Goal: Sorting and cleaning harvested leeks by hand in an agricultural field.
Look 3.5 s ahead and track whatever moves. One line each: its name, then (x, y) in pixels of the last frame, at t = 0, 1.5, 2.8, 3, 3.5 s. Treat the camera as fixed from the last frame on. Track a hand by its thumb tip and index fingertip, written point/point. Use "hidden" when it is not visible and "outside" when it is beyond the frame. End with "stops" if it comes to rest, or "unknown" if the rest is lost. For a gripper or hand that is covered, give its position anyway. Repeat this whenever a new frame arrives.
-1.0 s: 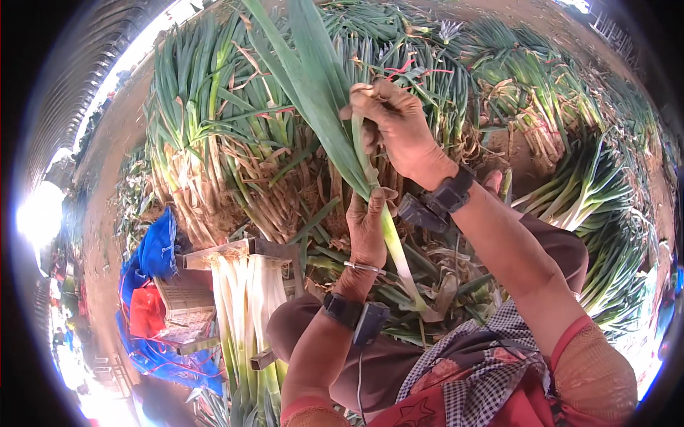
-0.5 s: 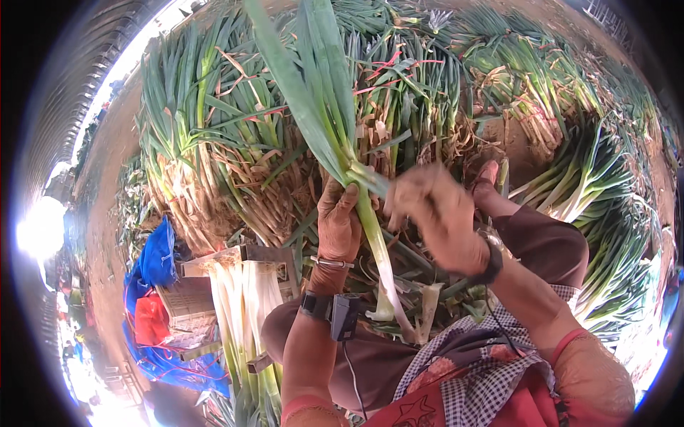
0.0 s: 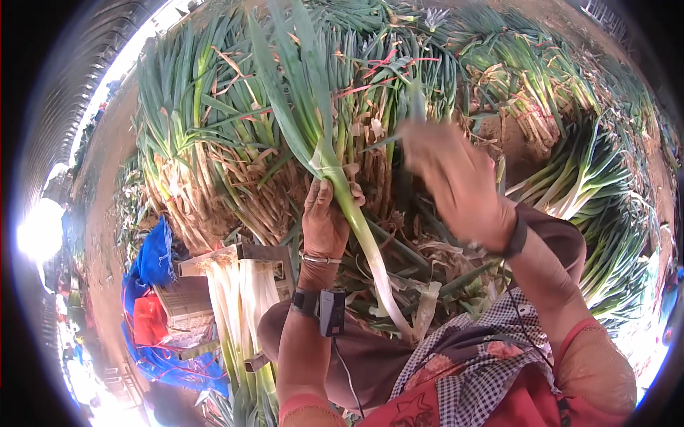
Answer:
leek with long white stalk and green leaves: (333, 173) (225, 212) (235, 221) (229, 203) (211, 328)
left hand: (323, 180)/(338, 163) (198, 212)/(216, 184) (231, 207)/(237, 185) (298, 198)/(302, 182) (207, 349)/(191, 324)
right hand: (413, 168)/(414, 131) (413, 290)/(406, 278) (426, 269)/(418, 247) (374, 236)/(366, 214) (387, 217)/(382, 207)

